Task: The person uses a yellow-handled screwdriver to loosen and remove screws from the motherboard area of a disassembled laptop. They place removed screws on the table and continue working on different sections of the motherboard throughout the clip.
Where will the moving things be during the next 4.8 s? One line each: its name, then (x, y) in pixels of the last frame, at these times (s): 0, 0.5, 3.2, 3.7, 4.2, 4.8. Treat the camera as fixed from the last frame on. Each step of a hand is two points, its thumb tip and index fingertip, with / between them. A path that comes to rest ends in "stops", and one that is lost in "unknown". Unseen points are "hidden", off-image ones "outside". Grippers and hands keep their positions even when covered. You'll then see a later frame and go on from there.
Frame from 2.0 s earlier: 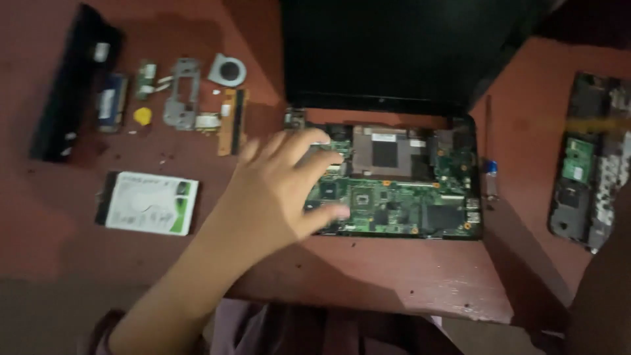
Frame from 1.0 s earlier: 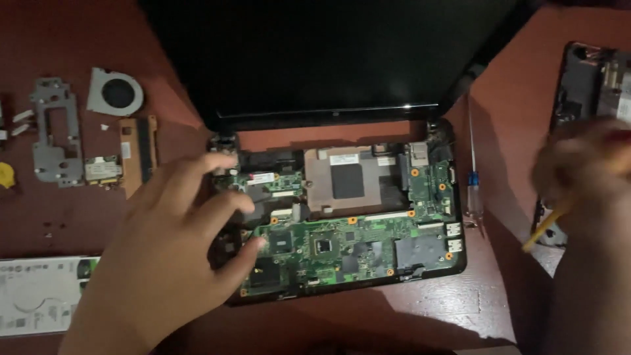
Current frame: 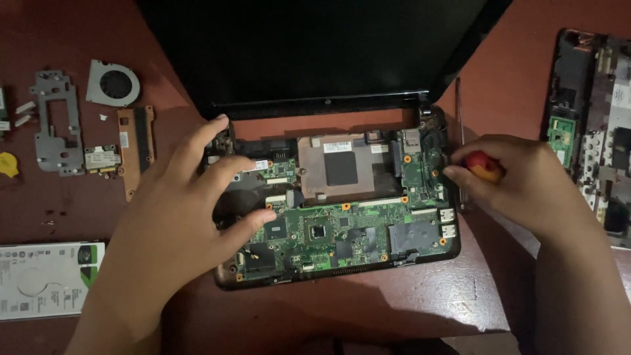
yellow screwdriver with red cap: (480, 167) (476, 177) hidden (408, 319) (364, 331) outside
left hand: (265, 214)/(248, 164) (263, 216)/(250, 173) outside/(259, 254) (284, 344)/(261, 253) (290, 344)/(264, 251) (294, 334)/(264, 247)
right hand: (450, 179)/(454, 164) (458, 186)/(467, 187) unknown

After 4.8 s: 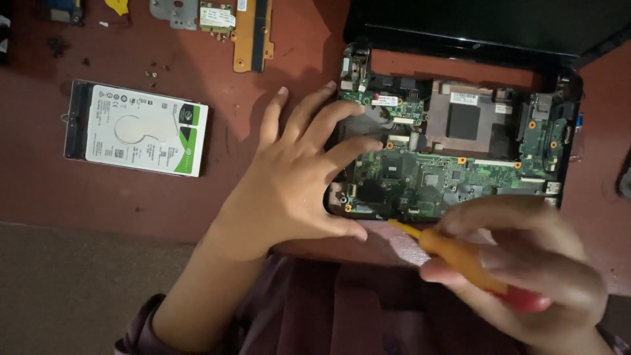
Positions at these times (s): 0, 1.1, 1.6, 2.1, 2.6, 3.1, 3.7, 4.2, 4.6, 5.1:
yellow screwdriver with red cap: (463, 260) (478, 230) (476, 229) (473, 224) (475, 228) (473, 219) (484, 206) (483, 214) (481, 215) (484, 210)
left hand: (366, 243)/(377, 146) (365, 239)/(375, 147) (365, 238)/(375, 147) (365, 237)/(374, 147) (365, 236)/(374, 148) (367, 230)/(373, 146) (370, 220)/(383, 151) (378, 227)/(382, 184) (375, 222)/(378, 190) (375, 221)/(375, 191)
right hand: (427, 281)/(471, 249) (512, 252)/(529, 239) (505, 250)/(531, 245) (506, 261)/(536, 249) (499, 257)/(533, 249) (506, 231)/(532, 223) (514, 217)/(563, 189) (519, 246)/(542, 205) (501, 233)/(547, 220) (517, 230)/(535, 212)

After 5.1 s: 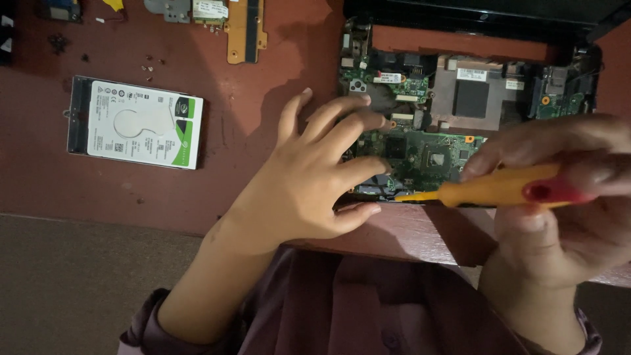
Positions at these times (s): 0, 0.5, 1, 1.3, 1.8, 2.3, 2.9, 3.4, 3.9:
yellow screwdriver with red cap: (488, 190) (516, 184) (517, 183) (528, 178) (533, 183) (542, 184) (531, 185) (529, 181) (547, 181)
left hand: (376, 208)/(375, 176) (385, 205)/(385, 175) (393, 194)/(379, 193) (287, 111)/(281, 120) (173, 49)/(176, 48) (256, 111)/(258, 73) (403, 200)/(393, 191) (405, 196)/(397, 196) (408, 180)/(397, 200)
right hand: (524, 210)/(544, 191) (603, 199)/(582, 164) (620, 206)/(603, 157) outside/(594, 167) (628, 215)/(594, 165) (616, 200)/(587, 181) (601, 182)/(614, 161) (603, 175)/(610, 156) (629, 183)/(626, 168)

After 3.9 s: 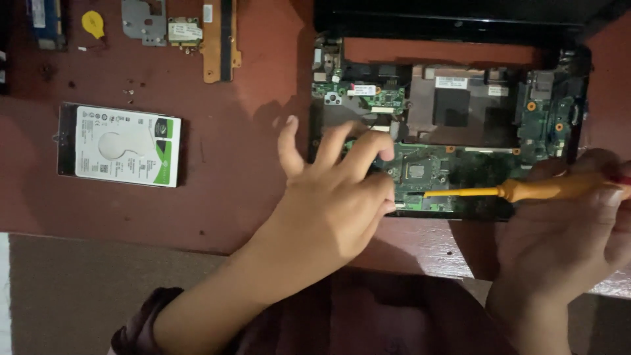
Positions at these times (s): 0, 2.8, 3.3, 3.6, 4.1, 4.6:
yellow screwdriver with red cap: (530, 189) hidden hidden hidden (628, 257) (616, 247)
left hand: (380, 192)/(370, 212) (140, 51)/(163, 55) (172, 72)/(177, 70) (403, 210)/(385, 142) (395, 221)/(379, 148) (400, 216)/(383, 142)

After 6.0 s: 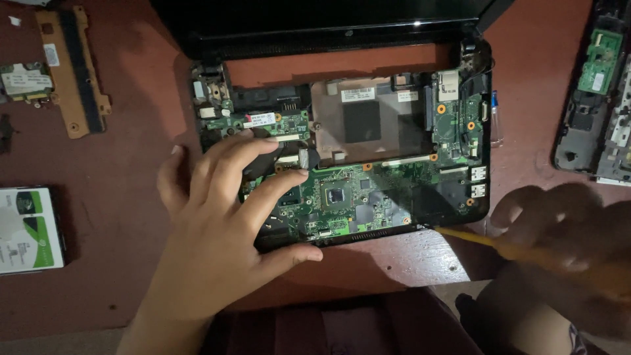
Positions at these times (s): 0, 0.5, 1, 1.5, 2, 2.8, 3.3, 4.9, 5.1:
yellow screwdriver with red cap: (532, 255) (535, 243) (534, 253) (527, 264) (532, 246) (532, 251) (535, 255) (595, 188) (602, 200)
left hand: (325, 256)/(299, 177) (325, 253)/(299, 177) (324, 252)/(298, 176) (323, 253)/(297, 180) (323, 254)/(294, 184) (322, 252)/(293, 184) (322, 252)/(293, 187) (406, 242)/(409, 245) (420, 211)/(424, 237)
right hand: (620, 326)/(577, 273) (625, 306)/(553, 244) (606, 307)/(591, 257) (561, 293)/(529, 247) (548, 277)/(528, 224) (589, 286)/(517, 240) (593, 297)/(542, 245) outside outside

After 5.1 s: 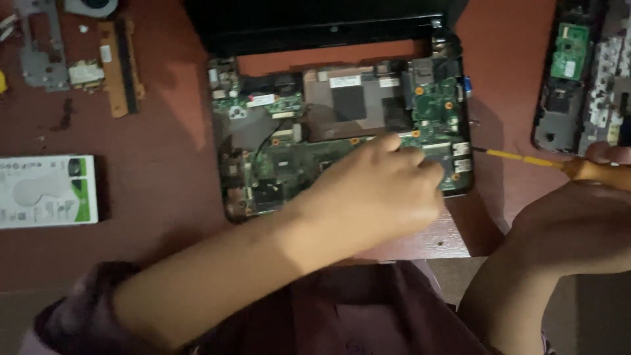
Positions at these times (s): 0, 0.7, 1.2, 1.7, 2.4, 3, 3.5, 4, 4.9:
yellow screwdriver with red cap: (572, 168) (573, 179) (569, 180) (559, 181) (535, 205) (512, 206) (509, 209) (508, 208) (500, 203)
left hand: (399, 180)/(402, 203) (415, 172)/(400, 205) (409, 176)/(403, 187) (400, 180)/(400, 192) (393, 182)/(398, 194) (372, 180)/(381, 201) (373, 181)/(382, 200) (375, 182)/(380, 201) (373, 188)/(383, 197)
right hand: outside/(608, 177) outside outside outside outside/(604, 184) (576, 242)/(579, 196) (569, 245)/(543, 202) (572, 243)/(554, 202) (562, 237)/(536, 202)

